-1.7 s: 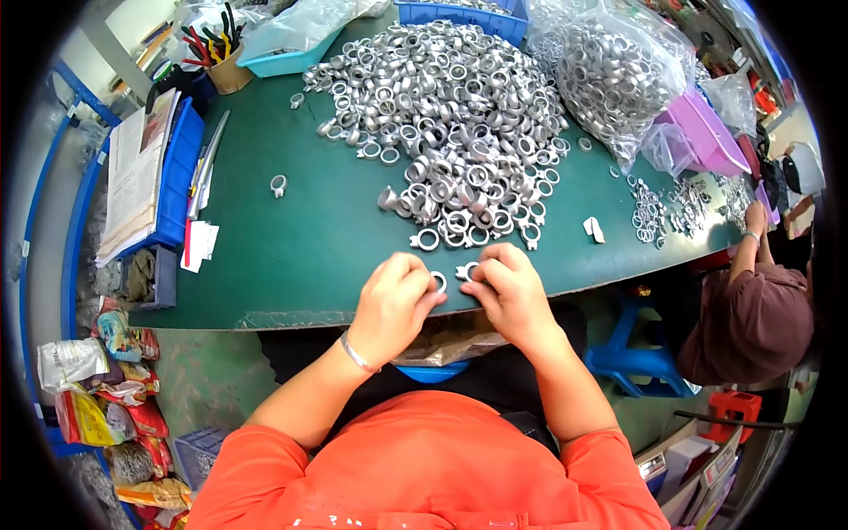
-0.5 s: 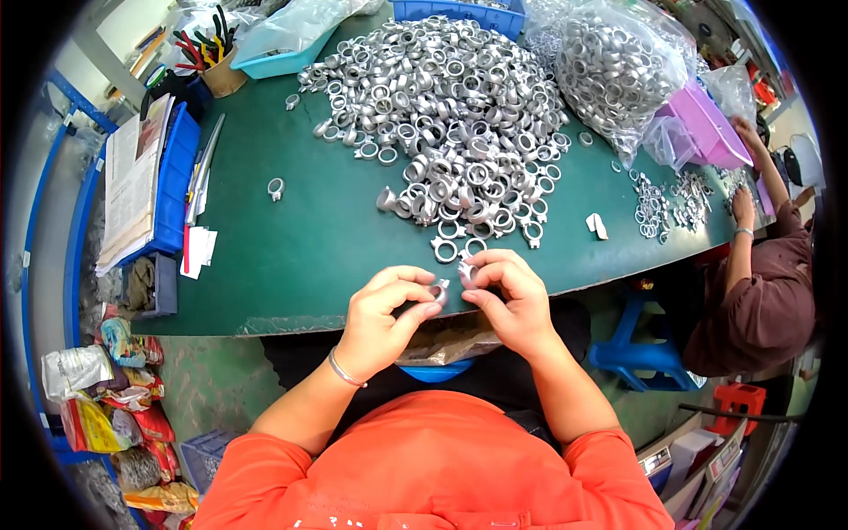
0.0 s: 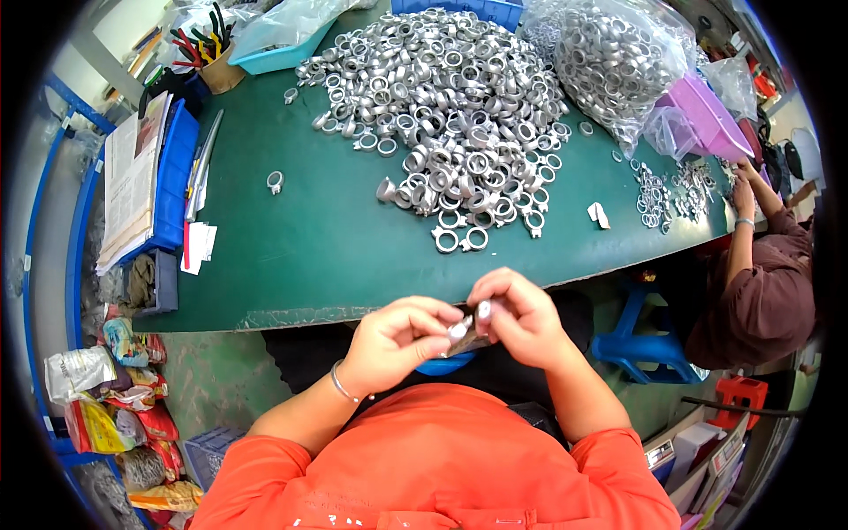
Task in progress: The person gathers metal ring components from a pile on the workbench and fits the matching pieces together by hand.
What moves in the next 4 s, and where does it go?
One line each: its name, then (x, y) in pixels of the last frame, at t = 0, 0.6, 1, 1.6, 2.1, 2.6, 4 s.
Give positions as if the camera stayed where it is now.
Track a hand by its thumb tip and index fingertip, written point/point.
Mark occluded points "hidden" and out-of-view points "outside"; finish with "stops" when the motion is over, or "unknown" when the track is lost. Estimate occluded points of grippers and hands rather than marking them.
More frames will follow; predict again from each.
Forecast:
silver metal ring: (447, 240) (461, 271) (461, 324) hidden hidden hidden hidden
silver metal ring: (476, 238) (482, 273) (483, 319) hidden hidden hidden hidden
silver metal ring: hidden hidden hidden (438, 217) (446, 290) (454, 336) hidden
silver metal ring: hidden hidden hidden (478, 226) (483, 282) (466, 334) hidden
left hand: (443, 342)/(443, 334) (450, 290)/(449, 280) (448, 336)/(445, 334) (436, 231)/(434, 216) (441, 292)/(436, 279) (458, 346)/(450, 330) (440, 233)/(439, 219)
right hand: (486, 308)/(476, 298) (487, 286)/(490, 268) (491, 324)/(480, 305) (471, 240)/(481, 229) (481, 281)/(480, 264) (475, 327)/(469, 318) (494, 248)/(501, 231)

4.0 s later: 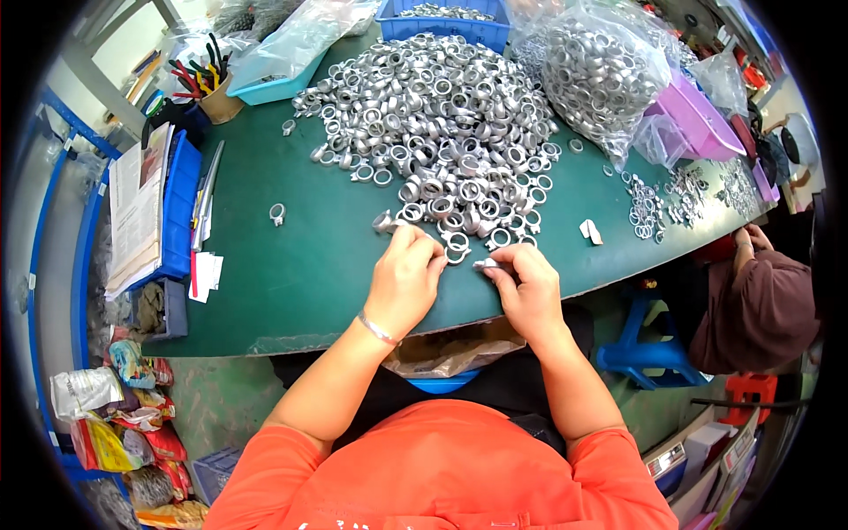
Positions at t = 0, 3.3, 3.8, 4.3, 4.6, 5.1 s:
silver metal ring: hidden hidden hidden hidden (461, 260) (464, 279)
right hand: (490, 269)/(496, 252) (471, 343)/(461, 337) (427, 252)/(429, 223) (418, 287)/(427, 241) (458, 274)/(458, 255) (470, 283)/(466, 266)

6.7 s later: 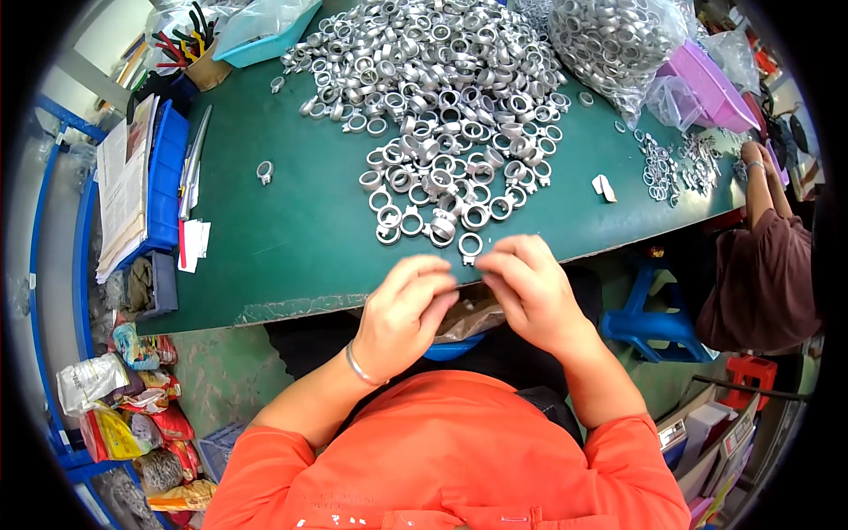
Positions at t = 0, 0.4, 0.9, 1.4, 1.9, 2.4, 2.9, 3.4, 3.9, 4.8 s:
silver metal ring: hidden (431, 244) (457, 315) hidden hidden hidden hidden hidden hidden hidden
silver metal ring: (470, 245) (485, 255) (480, 312) hidden hidden hidden hidden hidden hidden hidden
silver metal ring: hidden hidden hidden (446, 242) (473, 323) hidden hidden hidden hidden hidden
silver metal ring: hidden hidden hidden (483, 239) (487, 317) hidden hidden hidden hidden hidden
silver metal ring: hidden hidden hidden (447, 254) (447, 254) (440, 257) (451, 321) hidden hidden hidden
silver metal ring: hidden hidden hidden (474, 224) (474, 224) (483, 242) (478, 315) hidden hidden hidden
silver metal ring: hidden hidden hidden hidden hidden (450, 217) (450, 217) (452, 235) (468, 322) hidden
silver metal ring: hidden hidden hidden hidden hidden (501, 206) (501, 206) (510, 233) (484, 316) hidden
left hand: (449, 291)/(451, 276) (438, 259)/(428, 230) (452, 324)/(460, 302) (436, 248)/(438, 239) (462, 324)/(466, 316) (438, 274)/(436, 249) (452, 325)/(454, 306) (451, 252)/(446, 246) (459, 321)/(469, 308) (460, 333)/(457, 316)
right hand: (488, 282)/(483, 262) (486, 273)/(492, 254) (505, 307)/(482, 295) (482, 254)/(493, 248) (494, 319)/(482, 305) (481, 260)/(491, 245) (499, 309)/(495, 300) (499, 247)/(509, 241) (492, 313)/(493, 296) (488, 324)/(479, 304)

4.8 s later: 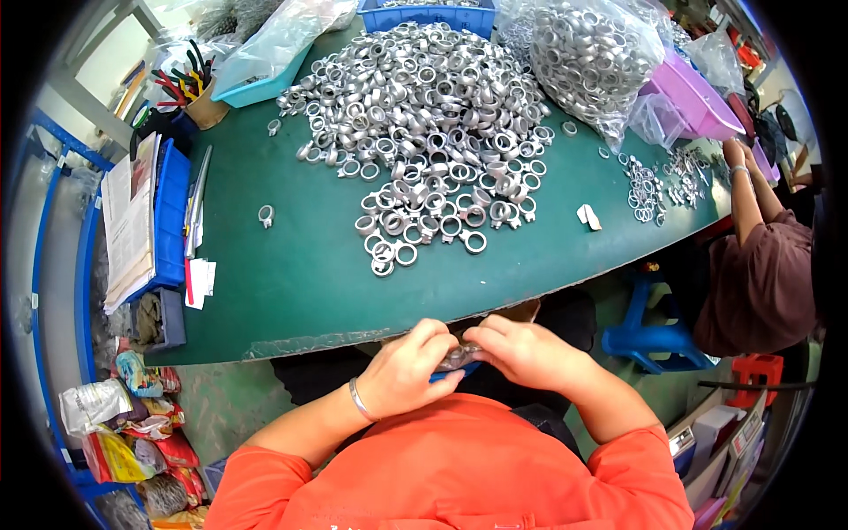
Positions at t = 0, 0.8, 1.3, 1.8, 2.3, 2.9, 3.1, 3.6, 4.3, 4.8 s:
silver metal ring: (474, 241) (461, 349) hidden hidden hidden hidden hidden hidden hidden hidden
silver metal ring: hidden (380, 266) (380, 266) (406, 299) (408, 300) (444, 352) (448, 355) hidden hidden hidden
silver metal ring: hidden hidden hidden (484, 246) (467, 308) (456, 354) (459, 358) hidden hidden hidden
silver metal ring: hidden hidden hidden hidden hidden hidden hidden hidden (451, 261) (469, 274)
left hand: (455, 364)/(450, 348) (446, 353)/(446, 346) (429, 285)/(386, 204) (414, 320)/(398, 288) (403, 311)/(404, 299) (427, 357)/(434, 350) (432, 359)/(439, 353) (431, 337)/(430, 329) (445, 354)/(444, 350) (433, 287)/(430, 284)
right hand: (480, 355)/(471, 337) (468, 358)/(454, 338) (461, 256)/(465, 212) (498, 271)/(487, 248) (473, 306)/(470, 293) (456, 351)/(446, 335) (461, 352)/(451, 338) (474, 346)/(472, 336) (482, 341)/(475, 334) (461, 289)/(475, 279)

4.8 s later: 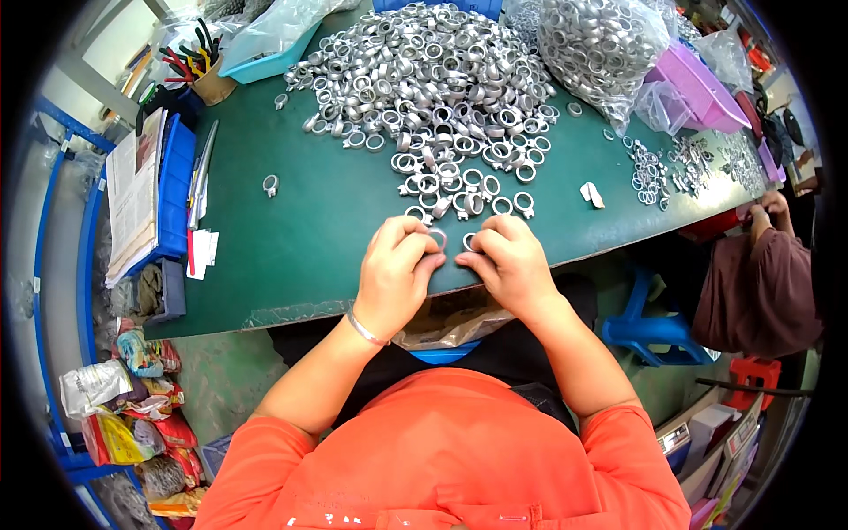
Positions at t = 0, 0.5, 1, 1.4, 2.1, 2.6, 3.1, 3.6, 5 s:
silver metal ring: (435, 240) (458, 325) hidden hidden hidden hidden hidden hidden hidden
silver metal ring: (472, 242) (472, 321) hidden hidden hidden hidden hidden hidden hidden
silver metal ring: hidden (412, 240) (419, 257) (449, 325) hidden hidden hidden hidden hidden
silver metal ring: hidden hidden (470, 235) (461, 321) hidden hidden hidden hidden hidden
silver metal ring: hidden (416, 215) (416, 215) (416, 215) (445, 268) (451, 324) hidden hidden hidden
silver metal ring: hidden hidden hidden hidden (481, 244) (464, 320) hidden hidden hidden
silver metal ring: hidden hidden hidden hidden (469, 206) (469, 206) (469, 206) (470, 271) hidden
silver metal ring: hidden hidden hidden (507, 206) (507, 206) (507, 206) (507, 206) (491, 269) hidden
left hand: (435, 255)/(433, 252) (443, 326)/(454, 322) (425, 270)/(414, 245) (451, 334)/(450, 310) (431, 266)/(433, 268) (446, 320)/(439, 312) (450, 243)/(457, 231) (464, 289)/(455, 267) (424, 202)/(420, 143)
right hand: (464, 258)/(478, 248) (492, 315)/(477, 306) (461, 249)/(474, 241) (486, 312)/(472, 312) (478, 240)/(467, 230) (468, 311)/(455, 296) (486, 272)/(491, 262) (490, 284)/(499, 273) (441, 198)/(436, 153)

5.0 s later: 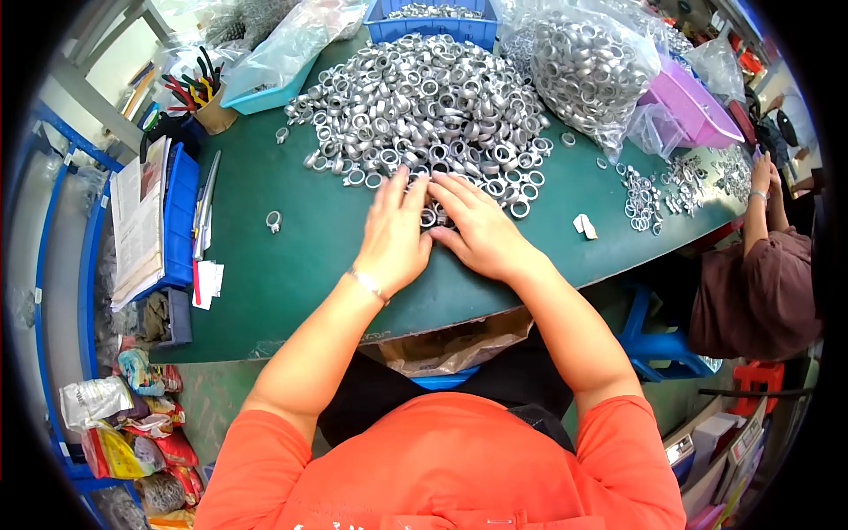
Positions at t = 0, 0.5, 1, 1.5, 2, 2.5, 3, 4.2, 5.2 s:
silver metal ring: hidden (441, 296) (439, 299) (442, 360) hidden hidden hidden hidden hidden
silver metal ring: hidden hidden (485, 278) (452, 358) hidden hidden hidden hidden hidden
silver metal ring: hidden hidden hidden (450, 275) (452, 273) (447, 320) (438, 358) hidden hidden
silver metal ring: hidden hidden hidden hidden hidden (462, 255) (460, 352) hidden hidden
silver metal ring: hidden hidden hidden hidden hidden (401, 262) (401, 262) (401, 262) (447, 359)
left hand: (424, 238)/(420, 181) (424, 310)/(428, 272) (440, 316)/(440, 307) (453, 369)/(448, 348) (450, 289)/(448, 278) (450, 332)/(433, 304) (445, 368)/(440, 349) (432, 319)/(422, 307) (441, 351)/(453, 349)
right hand: (440, 235)/(435, 191) (482, 284)/(474, 256) (477, 303)/(477, 288) (472, 366)/(454, 352) (501, 293)/(504, 274) (490, 312)/(482, 304) (473, 357)/(473, 349) (484, 281)/(470, 271) (474, 355)/(467, 349)

